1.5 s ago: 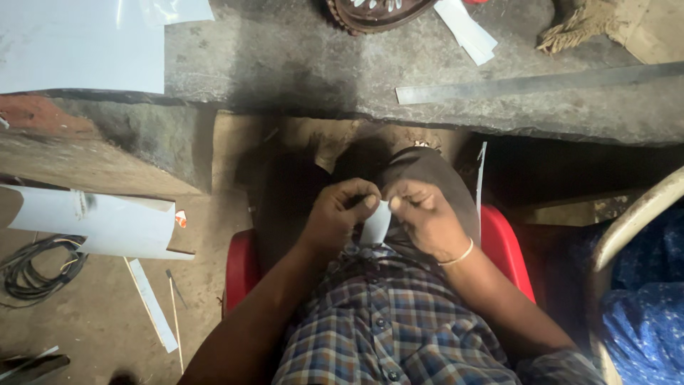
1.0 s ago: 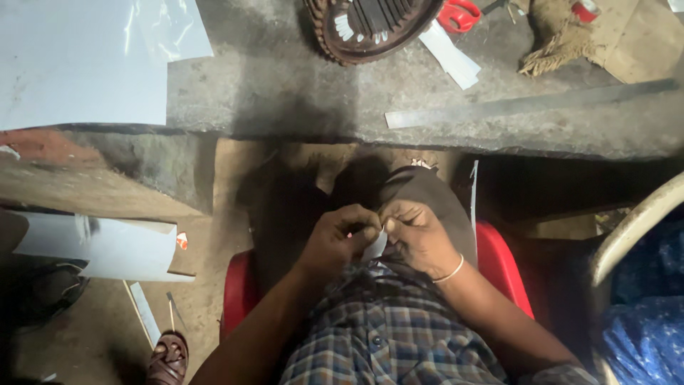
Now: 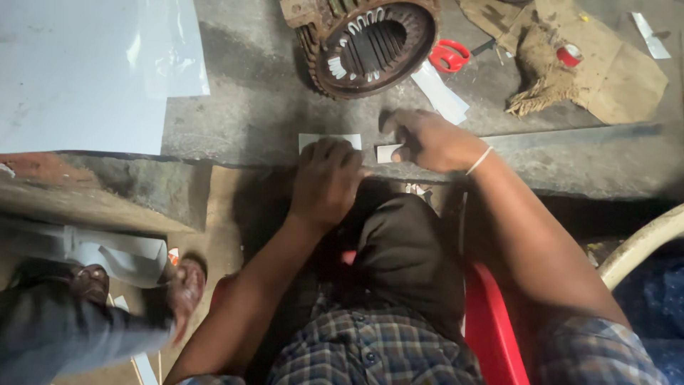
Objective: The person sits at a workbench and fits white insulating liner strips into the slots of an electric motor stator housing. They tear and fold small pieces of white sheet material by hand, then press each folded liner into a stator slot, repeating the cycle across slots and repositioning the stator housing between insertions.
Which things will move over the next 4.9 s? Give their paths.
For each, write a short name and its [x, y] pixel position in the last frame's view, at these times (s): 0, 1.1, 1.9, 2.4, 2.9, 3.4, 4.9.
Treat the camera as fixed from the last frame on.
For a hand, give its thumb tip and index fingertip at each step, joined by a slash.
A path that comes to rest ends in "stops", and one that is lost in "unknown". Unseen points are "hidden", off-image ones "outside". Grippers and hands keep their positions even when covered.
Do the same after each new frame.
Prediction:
white insulating liner strip: [329, 142] [346, 143] [364, 148] [360, 148] [363, 145] [363, 149] [355, 204]
long steel ruler: [520, 142] [504, 134] [523, 141] [520, 141] [511, 134] [515, 134] [518, 147]
left hand: [365, 172]/[359, 159] [362, 174]/[371, 150] [355, 168]/[369, 149] [387, 189]/[385, 153] [372, 176]/[383, 149] [369, 173]/[372, 147] [345, 210]/[347, 186]
right hand: [396, 158]/[389, 134] [378, 132]/[370, 114] [406, 139]/[410, 133] [399, 141]/[398, 130] [387, 139]/[378, 122] [388, 137]/[381, 124] [349, 222]/[350, 192]

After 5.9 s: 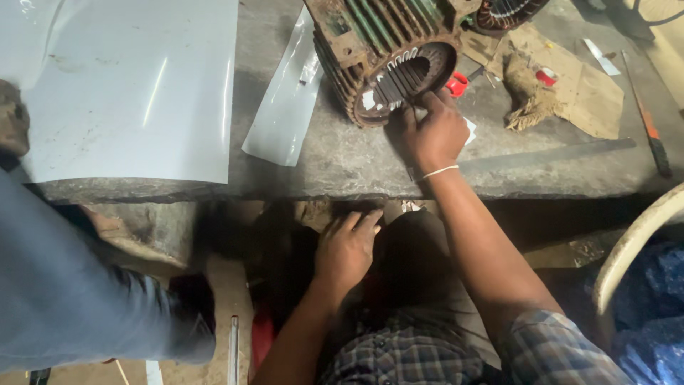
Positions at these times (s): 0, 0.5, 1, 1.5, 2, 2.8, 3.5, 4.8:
left hand: [377, 227]/[379, 211] [376, 228]/[377, 213] [370, 228]/[371, 214] [370, 228]/[369, 216] [369, 231]/[368, 219] [371, 234]/[372, 224] [379, 260]/[375, 242] outside/[341, 0]
right hand: [406, 107]/[414, 104] [401, 116]/[408, 105] [395, 110]/[407, 108] [403, 115]/[411, 99] [405, 109]/[412, 95] [404, 105]/[437, 85] [400, 109]/[428, 91] [400, 117]/[434, 85]

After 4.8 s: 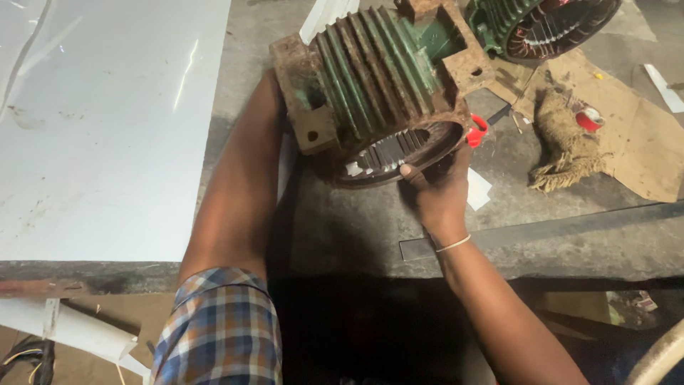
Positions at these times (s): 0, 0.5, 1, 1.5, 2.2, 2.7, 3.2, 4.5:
rusty green stator housing: [378, 91] [380, 92] [381, 93] [380, 93] [381, 95] [378, 95] [395, 239] [395, 239]
left hand: [309, 30]/[334, 34] [297, 51]/[326, 51] [299, 49]/[334, 40] [314, 36]/[338, 32] [321, 37]/[338, 33] [321, 37]/[335, 32] outside [385, 351]/[385, 336]
right hand: [401, 168]/[443, 133] [400, 168]/[444, 130] [403, 167]/[445, 135] [401, 169]/[441, 133] [404, 168]/[441, 132] [402, 169]/[439, 135] [460, 143]/[478, 132] [395, 342]/[393, 331]

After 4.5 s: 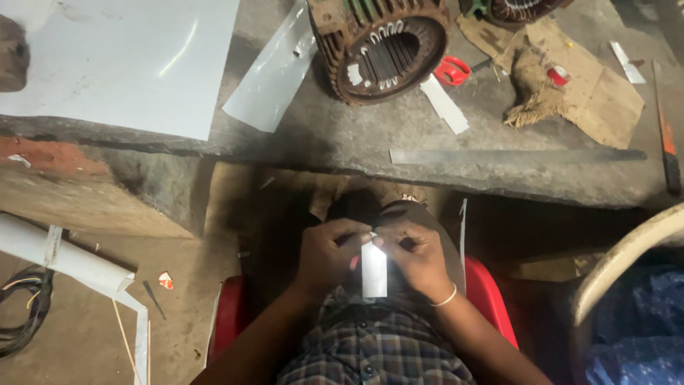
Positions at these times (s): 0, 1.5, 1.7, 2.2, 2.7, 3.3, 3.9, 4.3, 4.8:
white insulating liner strip: [374, 268] [380, 268] [374, 259] [371, 267] [366, 270] [358, 262] [359, 252] [344, 243] [359, 271]
left hand: [369, 235]/[370, 226] [378, 247]/[375, 240] [377, 245]/[374, 239] [370, 245]/[374, 249] [366, 251]/[367, 252] [356, 247]/[358, 249] [351, 248]/[352, 245] [319, 220]/[324, 222] [344, 249]/[342, 239]
right hand: [378, 242]/[377, 234] [386, 241]/[384, 244] [387, 241]/[386, 242] [387, 241]/[381, 245] [381, 252]/[375, 253] [367, 243]/[364, 241] [366, 231]/[359, 238] [352, 250]/[351, 238] [365, 250]/[364, 242]

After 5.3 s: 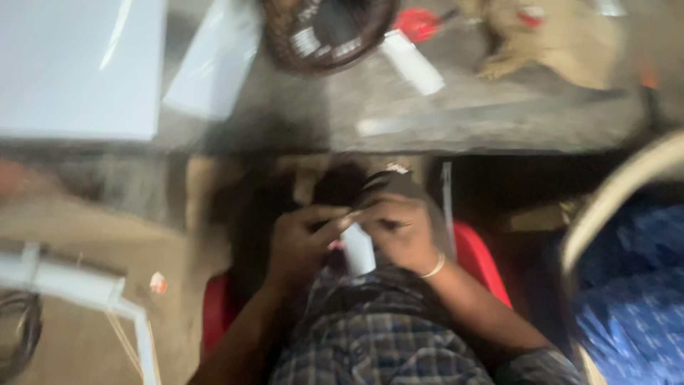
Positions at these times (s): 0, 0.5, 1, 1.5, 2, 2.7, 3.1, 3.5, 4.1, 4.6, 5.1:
white insulating liner strip: [358, 248] [357, 244] [356, 245] [351, 232] [349, 238] [345, 239] [348, 244] [352, 242] [348, 237] [347, 225] [306, 128]
left hand: [344, 223]/[346, 218] [348, 218]/[347, 209] [349, 217]/[351, 214] [351, 214]/[348, 206] [347, 216]/[350, 213] [348, 222]/[352, 223] [348, 222]/[350, 222] [353, 234]/[353, 234] [338, 230]/[340, 230] [334, 214]/[333, 213] [340, 150]/[339, 141]
right hand: [362, 222]/[358, 218] [364, 216]/[358, 207] [363, 216]/[362, 215] [363, 206]/[362, 206] [362, 213]/[359, 215] [364, 213]/[361, 219] [367, 220]/[361, 223] [363, 218]/[359, 219] [352, 223]/[349, 228] [353, 222]/[350, 224] [377, 137]/[373, 109]

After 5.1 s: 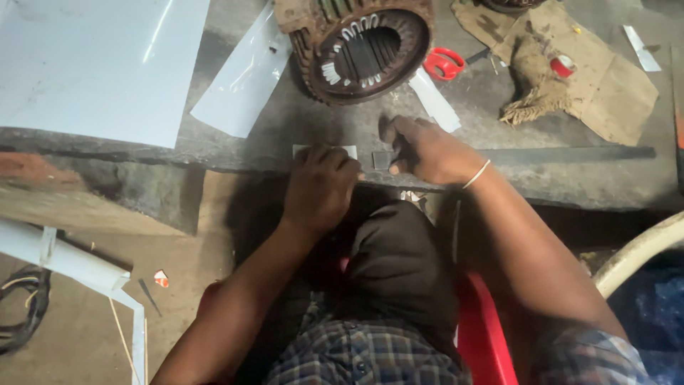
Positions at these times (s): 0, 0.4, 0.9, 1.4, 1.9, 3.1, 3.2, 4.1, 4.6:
white insulating liner strip: [325, 153] [347, 151] [347, 152] [349, 153] [354, 150] [347, 149] [347, 150] [365, 230] [357, 216]
long steel ruler: [515, 156] [514, 155] [500, 138] [500, 140] [521, 148] [503, 138] [502, 137] [499, 147] [499, 147]
left hand: [354, 178]/[355, 170] [365, 184]/[375, 157] [367, 186]/[375, 159] [359, 177]/[359, 151] [355, 177]/[362, 165] [366, 183]/[374, 155] [366, 181]/[375, 154] [361, 237]/[357, 227] [347, 218]/[345, 193]
right hand: [393, 169]/[392, 142] [392, 150]/[386, 137] [381, 132]/[374, 114] [386, 159]/[374, 139] [404, 145]/[404, 134] [378, 135]/[372, 120] [377, 137]/[370, 122] [366, 227]/[361, 231] [343, 233]/[352, 201]

